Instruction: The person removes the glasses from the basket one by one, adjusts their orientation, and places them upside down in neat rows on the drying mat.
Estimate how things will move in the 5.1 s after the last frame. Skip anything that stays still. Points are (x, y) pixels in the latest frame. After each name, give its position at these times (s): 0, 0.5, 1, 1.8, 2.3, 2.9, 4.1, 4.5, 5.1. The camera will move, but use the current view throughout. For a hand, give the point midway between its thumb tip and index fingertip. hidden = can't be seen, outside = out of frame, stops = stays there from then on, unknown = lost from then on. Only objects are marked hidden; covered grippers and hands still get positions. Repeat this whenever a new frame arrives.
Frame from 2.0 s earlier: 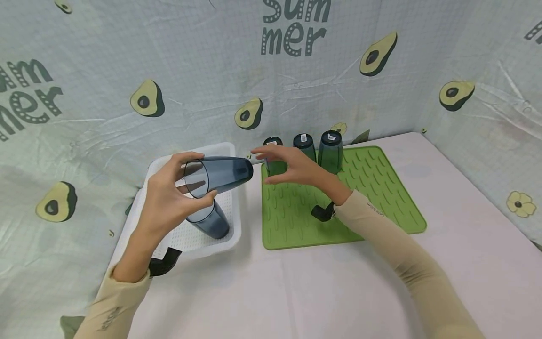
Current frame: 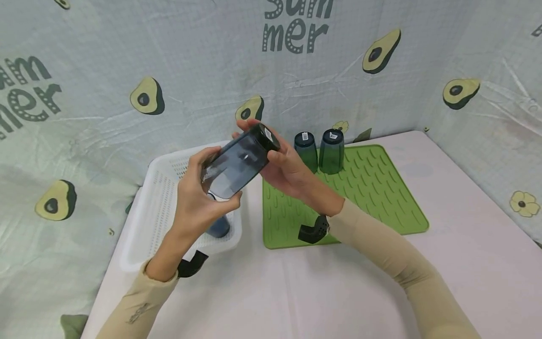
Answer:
translucent dark blue glass: (240, 162) (259, 167) (271, 170) (286, 167) (301, 163) (323, 156) (368, 145) (366, 142) (360, 143)
translucent dark blue glass: (217, 225) (217, 225) (217, 225) (217, 225) (209, 212) (194, 215) (201, 211) stops
left hand: (226, 172) (229, 175) (216, 184) (209, 203) (207, 209) (204, 213) (205, 209) stops
right hand: (255, 137) (253, 154) (259, 162) (276, 158) (291, 153) (311, 147) (359, 132) (357, 128) (351, 130)

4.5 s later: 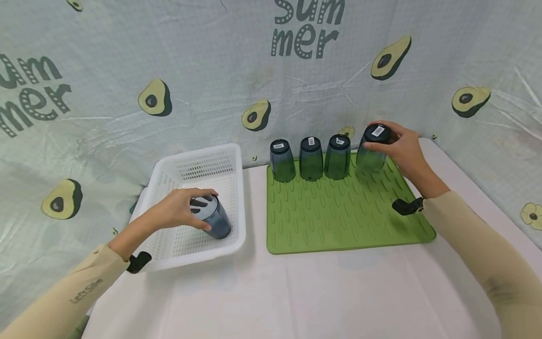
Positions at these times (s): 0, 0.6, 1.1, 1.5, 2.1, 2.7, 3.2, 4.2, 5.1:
translucent dark blue glass: (211, 216) (211, 216) (211, 216) (212, 215) (212, 215) (212, 214) (213, 204) (210, 186) (209, 180)
left hand: (210, 211) (210, 211) (210, 211) (210, 212) (211, 211) (212, 208) (212, 200) (208, 184) (203, 180)

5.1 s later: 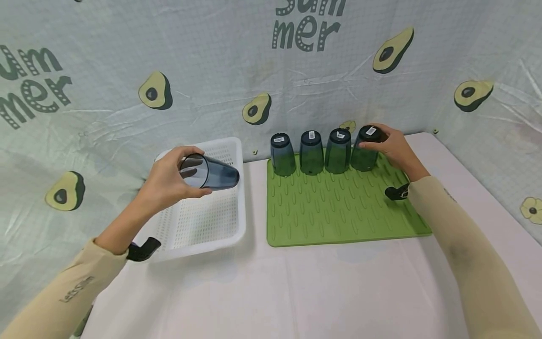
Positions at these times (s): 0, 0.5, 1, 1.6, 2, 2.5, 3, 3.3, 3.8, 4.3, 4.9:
translucent dark blue glass: (210, 173) (213, 174) (225, 177) (228, 182) (230, 183) (236, 186) (251, 182) (259, 180) (268, 181) (271, 179) (274, 175)
left hand: (204, 173) (207, 175) (218, 178) (221, 184) (223, 186) (229, 187) (244, 184) (250, 181) (259, 181) (259, 178) (260, 174)
right hand: (359, 135) (359, 135) (360, 135) (359, 135) (358, 134) (357, 135) (358, 134) (359, 134) (359, 135) (358, 134) (333, 151)

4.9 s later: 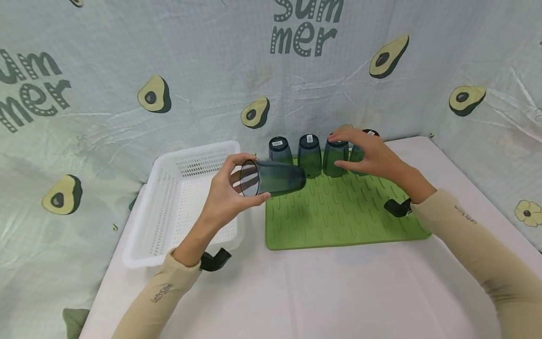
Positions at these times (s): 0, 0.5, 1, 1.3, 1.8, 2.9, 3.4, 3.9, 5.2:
translucent dark blue glass: (273, 178) (278, 173) (285, 171) (286, 178) (290, 199) (298, 187) (305, 186) (307, 181) (284, 176)
left hand: (258, 178) (259, 173) (260, 171) (263, 183) (275, 206) (286, 197) (273, 202) (250, 201) (202, 194)
right hand: (331, 154) (307, 170) (302, 171) (305, 177) (309, 194) (302, 171) (301, 173) (299, 169) (273, 165)

